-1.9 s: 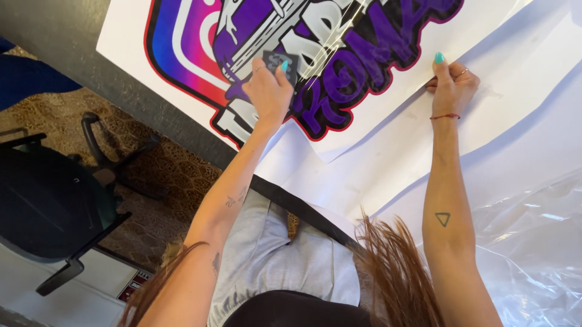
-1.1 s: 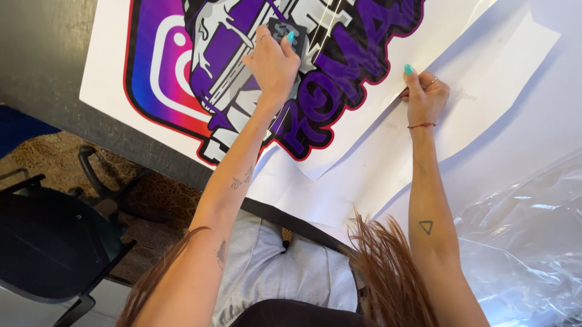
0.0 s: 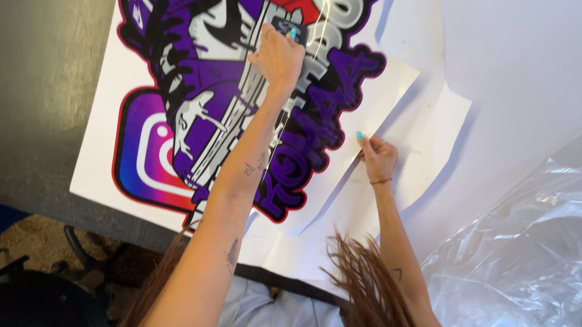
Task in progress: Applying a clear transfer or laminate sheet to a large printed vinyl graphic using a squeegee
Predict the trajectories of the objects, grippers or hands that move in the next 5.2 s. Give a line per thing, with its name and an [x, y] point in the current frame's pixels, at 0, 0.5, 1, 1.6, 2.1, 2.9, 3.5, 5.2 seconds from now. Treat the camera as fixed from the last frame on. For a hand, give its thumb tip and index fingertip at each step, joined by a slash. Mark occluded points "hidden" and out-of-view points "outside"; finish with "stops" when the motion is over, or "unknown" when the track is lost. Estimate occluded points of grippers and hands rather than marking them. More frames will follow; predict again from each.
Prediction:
small dark squeegee: [289, 34] [298, 7] outside outside outside [314, 4] [304, 4] [274, 93]
printed sneaker vinyl graphic: [253, 91] [249, 90] [255, 83] [260, 82] [256, 77] [256, 77] [255, 82] [252, 114]
left hand: [288, 39]/[281, 39] [298, 8]/[287, 5] outside outside outside [308, 7]/outside [303, 9]/[293, 2] [272, 95]/[264, 88]
right hand: [359, 133]/[363, 153] [359, 142]/[357, 151] [360, 141]/[368, 159] [361, 143]/[376, 164] [375, 154]/[367, 163] [381, 149]/[365, 161] [376, 148]/[366, 160] [377, 158]/[361, 167]

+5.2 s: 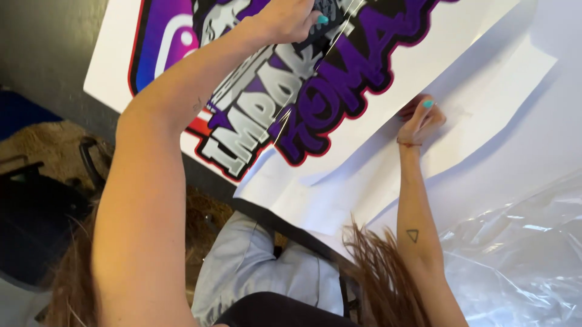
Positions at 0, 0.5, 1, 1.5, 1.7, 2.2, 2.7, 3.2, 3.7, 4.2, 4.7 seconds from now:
small dark squeegee: [322, 16] [292, 69] [261, 121] [241, 153] [240, 171] [212, 125] [250, 136] stops
printed sneaker vinyl graphic: [291, 41] [280, 67] [289, 82] [289, 81] [289, 78] [286, 77] [288, 65] [283, 34] [295, 14] stops
white backing paper sheet: [418, 136] [418, 136] [418, 136] [418, 136] [418, 136] [418, 136] [418, 136] [418, 136] [413, 110] [416, 105] [422, 104]
left hand: [319, 19]/[311, 9] [287, 74]/[283, 60] [257, 121]/[249, 117] [243, 155]/[238, 154] [237, 172]/[234, 171] [207, 123]/[201, 122] [248, 139]/[241, 132] stops
right hand: [431, 103]/[404, 118] [426, 106]/[401, 118] [425, 108]/[400, 119] [424, 106]/[398, 118] [425, 104]/[400, 112] [425, 104]/[402, 114] [431, 96]/[404, 108] [466, 61]/[445, 61] [488, 100]/[516, 105] [487, 119]/[496, 127] [482, 144]/[490, 154]

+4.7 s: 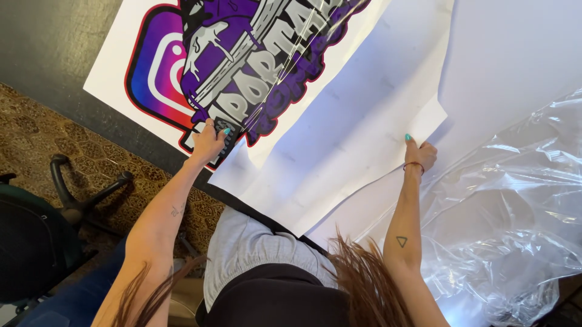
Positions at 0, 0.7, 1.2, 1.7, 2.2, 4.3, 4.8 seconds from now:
small dark squeegee: [226, 133] [225, 136] [222, 131] [243, 102] [283, 41] hidden hidden
printed sneaker vinyl graphic: [259, 38] [257, 36] [255, 59] [259, 50] [261, 36] [270, 29] [265, 36]
white backing paper sheet: [366, 114] [378, 118] stops
left hand: [226, 131]/[215, 129] [225, 132]/[217, 130] [221, 124]/[210, 120] [243, 96]/[231, 96] [279, 42]/[270, 37] unknown
right hand: [408, 139]/[415, 147] [352, 52]/[360, 71] [353, 82]/[356, 91] [353, 85]/[357, 100] [352, 80]/[368, 97] [354, 87]/[356, 99] [353, 87]/[355, 99]

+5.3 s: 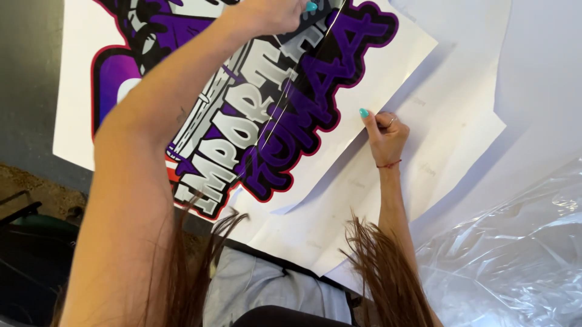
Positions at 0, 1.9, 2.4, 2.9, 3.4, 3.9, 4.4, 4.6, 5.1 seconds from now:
small dark squeegee: [307, 18] hidden hidden [295, 65] [202, 160] [232, 151] [255, 107] [271, 94] [302, 40]
printed sneaker vinyl graphic: [241, 64] [244, 48] [242, 54] [234, 90] [227, 116] [226, 103] [227, 96] [227, 97] [242, 59]
right hand: [365, 111]/[380, 136] [363, 115]/[368, 131] [364, 109]/[368, 126] [367, 104]/[377, 130] [367, 104]/[383, 135] [367, 102]/[379, 132] [366, 104]/[378, 133] [367, 108]/[384, 138] [371, 110]/[385, 139]

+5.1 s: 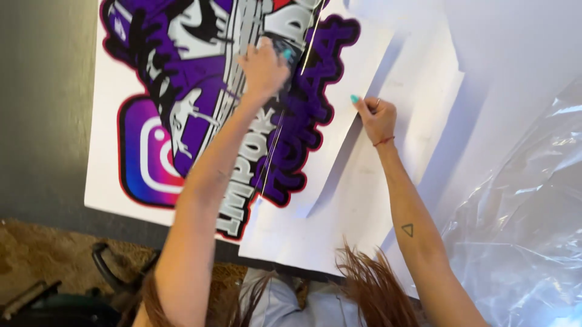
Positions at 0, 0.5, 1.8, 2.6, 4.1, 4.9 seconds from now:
small dark squeegee: [284, 57] outside [236, 168] [244, 150] [247, 69] outside
printed sneaker vinyl graphic: [238, 77] [237, 47] [235, 96] [235, 96] [239, 74] [247, 59]
white backing paper sheet: [382, 127] [382, 127] [380, 127] [383, 120] [401, 111] [401, 111]
left hand: [270, 50]/[264, 44] outside [223, 165]/[217, 167] [232, 147]/[242, 140] [235, 62]/[223, 78] outside
right hand: [354, 96]/[373, 116] [357, 95]/[371, 115] [421, 173]/[428, 182] [435, 198]/[444, 205] [351, 116]/[353, 126] [354, 114]/[357, 127]

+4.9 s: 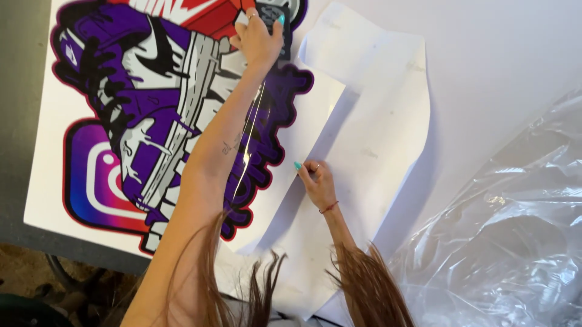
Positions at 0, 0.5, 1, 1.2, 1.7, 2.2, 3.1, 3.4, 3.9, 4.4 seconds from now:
small dark squeegee: [274, 27] [258, 5] [234, 21] [224, 27] [268, 42] [236, 56] [258, 78] [248, 97] [242, 123] [228, 157]
printed sneaker vinyl graphic: [200, 100] [194, 104] [196, 100] [199, 104] [200, 102] [196, 103] [196, 109] [192, 113] [193, 119] [192, 140]
left hand: [278, 20]/[259, 19] [262, 0]/outside unknown
right hand: [298, 165]/[301, 177] [299, 166]/[302, 178] [300, 167]/[303, 174] [299, 169]/[305, 182] [297, 168]/[302, 180] [298, 166]/[305, 179] [290, 169]/[296, 182] stops

